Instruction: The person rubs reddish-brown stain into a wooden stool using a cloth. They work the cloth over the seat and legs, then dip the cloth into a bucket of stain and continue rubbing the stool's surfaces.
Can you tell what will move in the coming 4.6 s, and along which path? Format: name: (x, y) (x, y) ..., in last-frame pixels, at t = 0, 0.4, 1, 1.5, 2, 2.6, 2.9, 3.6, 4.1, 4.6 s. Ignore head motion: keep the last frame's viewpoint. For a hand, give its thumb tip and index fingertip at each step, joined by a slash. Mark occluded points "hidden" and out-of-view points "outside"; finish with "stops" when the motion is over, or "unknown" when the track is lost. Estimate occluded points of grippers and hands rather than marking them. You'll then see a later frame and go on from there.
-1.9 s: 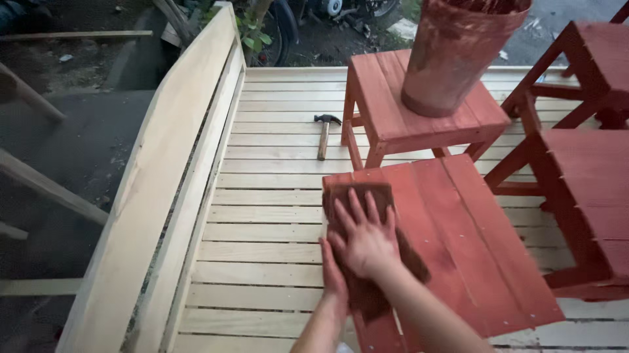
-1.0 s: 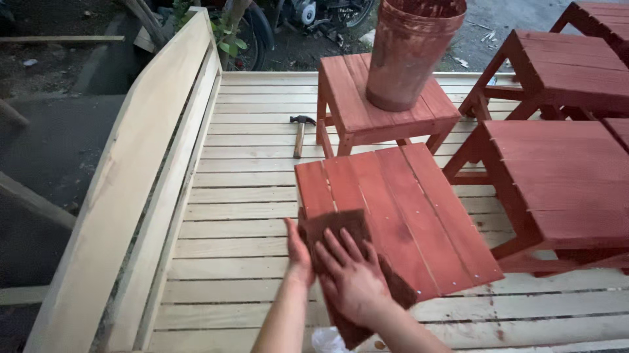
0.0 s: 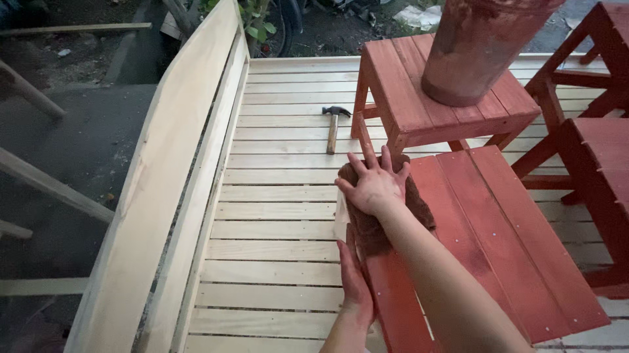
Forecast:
brown staining cloth: (385, 203) (398, 240) (459, 300) (418, 198) (446, 243) (498, 283) (461, 204) (534, 295) (525, 274) (472, 194)
partly stained wooden stool: (467, 255) (462, 252) (448, 248) (460, 254) (446, 248) (442, 255) (428, 254) (422, 254) (426, 259) (429, 259)
left hand: (336, 242)/(355, 222) (334, 234)/(352, 215) (345, 232)/(322, 216) (355, 246)/(333, 227) (353, 233)/(327, 216) (358, 240)/(333, 219) (360, 249)/(336, 226) (348, 233)/(322, 213) (353, 243)/(328, 222) (351, 247)/(325, 227)
right hand: (339, 183)/(352, 156) (368, 233)/(371, 196) (424, 311)/(416, 264) (378, 177)/(384, 147) (417, 236)/(417, 199) (450, 270)/(449, 225) (417, 183)/(424, 153) (501, 293)/(498, 249) (487, 255)/(485, 213) (447, 150)/(459, 131)

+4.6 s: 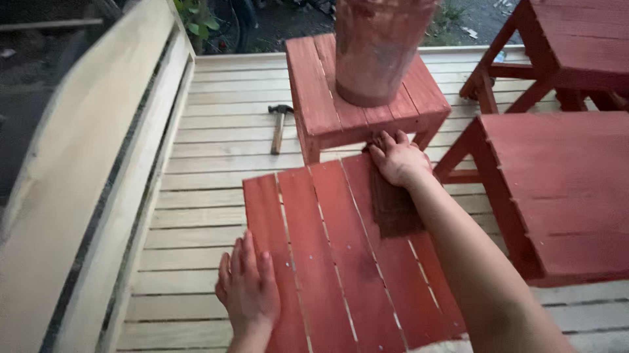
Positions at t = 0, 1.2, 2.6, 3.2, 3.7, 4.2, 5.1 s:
brown staining cloth: (398, 191) (445, 300) (291, 232) (301, 229) (404, 251) (304, 232) (375, 224)
partly stained wooden stool: (349, 260) (339, 254) (315, 257) (316, 259) (311, 259) (312, 256) (305, 266)
left hand: (267, 254)/(245, 234) (253, 287)/(292, 281) (174, 226)/(225, 220) (181, 233)/(226, 240) (185, 257)/(218, 261) (179, 257)/(203, 257) (186, 248)/(208, 251)
right hand: (371, 148)/(386, 127) (453, 280)/(465, 257) (265, 273)/(274, 220) (273, 261)/(272, 228) (408, 250)/(416, 209) (320, 290)/(292, 242) (370, 271)/(351, 230)

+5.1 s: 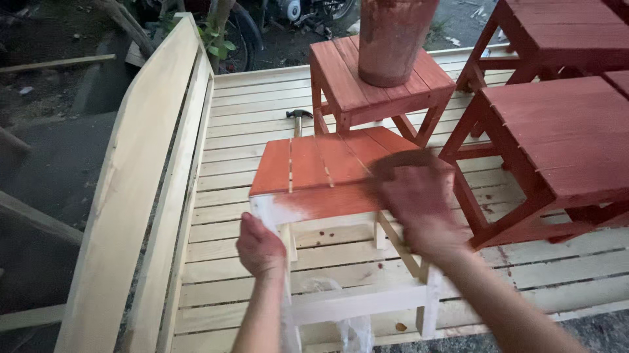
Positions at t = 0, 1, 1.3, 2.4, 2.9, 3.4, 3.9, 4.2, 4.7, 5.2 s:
brown staining cloth: (408, 178) (427, 199) (427, 271) (423, 279) (419, 241) (418, 192) (420, 242) (419, 195) (419, 252) (416, 233)
partly stained wooden stool: (349, 226) (340, 225) (345, 227) (340, 231) (338, 217) (336, 217) (336, 216) (335, 215) (337, 219) (331, 215)
left hand: (250, 214)/(263, 222) (244, 215)/(256, 222) (245, 213)/(256, 217) (237, 222)/(251, 232) (241, 196)/(249, 201) (241, 197)/(250, 204) (242, 197)/(251, 204) (240, 197)/(250, 205) (244, 195)/(255, 205) (234, 200)/(242, 207)
right hand: (408, 220)/(387, 187) (412, 176)/(415, 148) (434, 273)/(432, 244) (435, 248)/(443, 236) (434, 214)/(434, 209) (432, 149)/(439, 150) (431, 201)/(435, 190) (426, 158)/(437, 158) (430, 209)/(427, 206) (418, 199)/(422, 189)

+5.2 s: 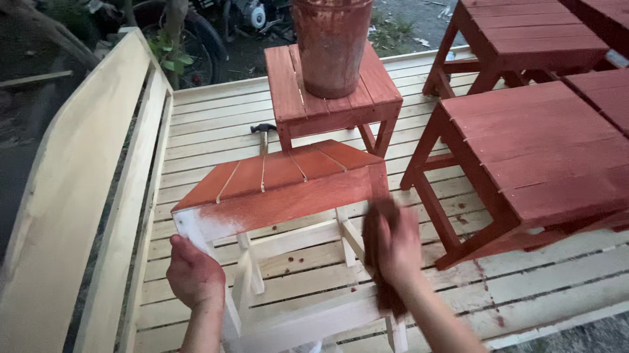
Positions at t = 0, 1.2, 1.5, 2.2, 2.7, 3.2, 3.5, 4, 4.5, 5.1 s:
brown staining cloth: (383, 255) (384, 242) (381, 212) (382, 207) (396, 195) (396, 194) (391, 185) (430, 158) (255, 212) (357, 192)
partly stained wooden stool: (293, 240) (297, 239) (296, 238) (304, 237) (299, 238) (307, 237) (307, 237) (308, 232) (317, 232) (306, 236)
left hand: (177, 238)/(193, 240) (187, 237)/(203, 238) (185, 236)/(203, 239) (194, 235)/(206, 235) (190, 234)/(206, 235) (200, 235)/(219, 242) (203, 236)/(219, 240) (210, 226)/(221, 230) (228, 232)/(222, 225) (211, 234)/(225, 237)
right hand: (383, 218)/(387, 206) (388, 201)/(392, 179) (378, 173)/(391, 162) (378, 159)/(386, 149) (337, 197)/(323, 174) (368, 184)/(377, 162) (404, 160)/(407, 158) (466, 133)/(436, 128) (237, 228)/(227, 191) (288, 206)/(308, 173)

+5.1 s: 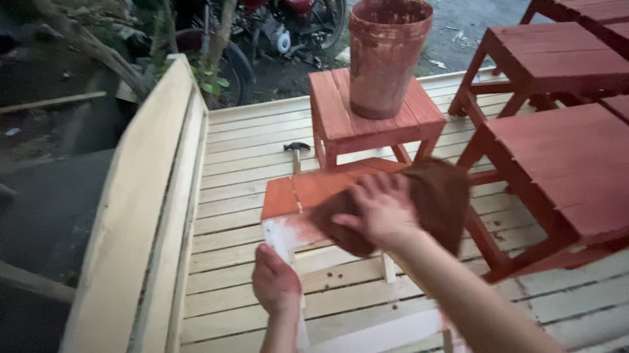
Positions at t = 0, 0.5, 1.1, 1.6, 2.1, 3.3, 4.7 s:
brown staining cloth: (408, 208) (398, 211) (331, 236) (408, 222) (416, 221) (388, 215) (392, 220)
right hand: (340, 221)/(357, 189) (396, 213)/(396, 198) (309, 251)/(294, 239) (345, 223)/(339, 212) (417, 198)/(430, 189) (319, 204)/(323, 202) (390, 202)/(394, 194)

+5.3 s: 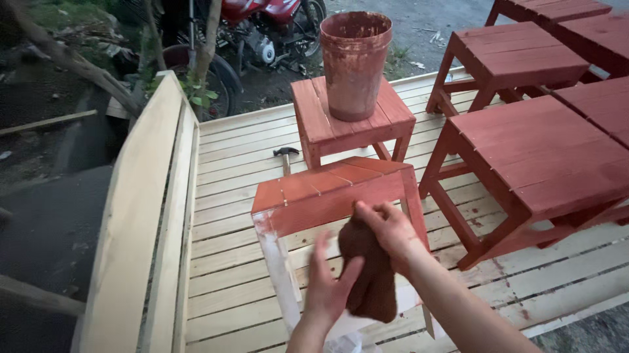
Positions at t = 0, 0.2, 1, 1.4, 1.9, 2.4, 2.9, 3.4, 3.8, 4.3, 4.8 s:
brown staining cloth: (369, 270) (357, 276) (349, 251) (341, 268) (356, 258) (354, 262) (322, 198) (332, 199) (387, 187) (357, 194) (270, 213)
left hand: (351, 260)/(325, 237) (345, 249)/(348, 242) (352, 263)/(328, 232) (328, 248)/(330, 236) (317, 241)/(303, 247) (324, 239)/(326, 241) (269, 242)/(265, 245) (268, 257)/(274, 262) (270, 263)/(276, 266) (264, 266)/(270, 272) (268, 270)/(275, 264)
right hand: (362, 205)/(362, 212) (350, 238)/(349, 219) (379, 221)/(365, 214) (356, 252)/(357, 218) (362, 233)/(353, 230) (362, 241)/(360, 229) (309, 217)/(316, 194) (334, 212)/(318, 192) (375, 184)/(374, 173) (351, 199)/(340, 185) (256, 231)/(248, 219)

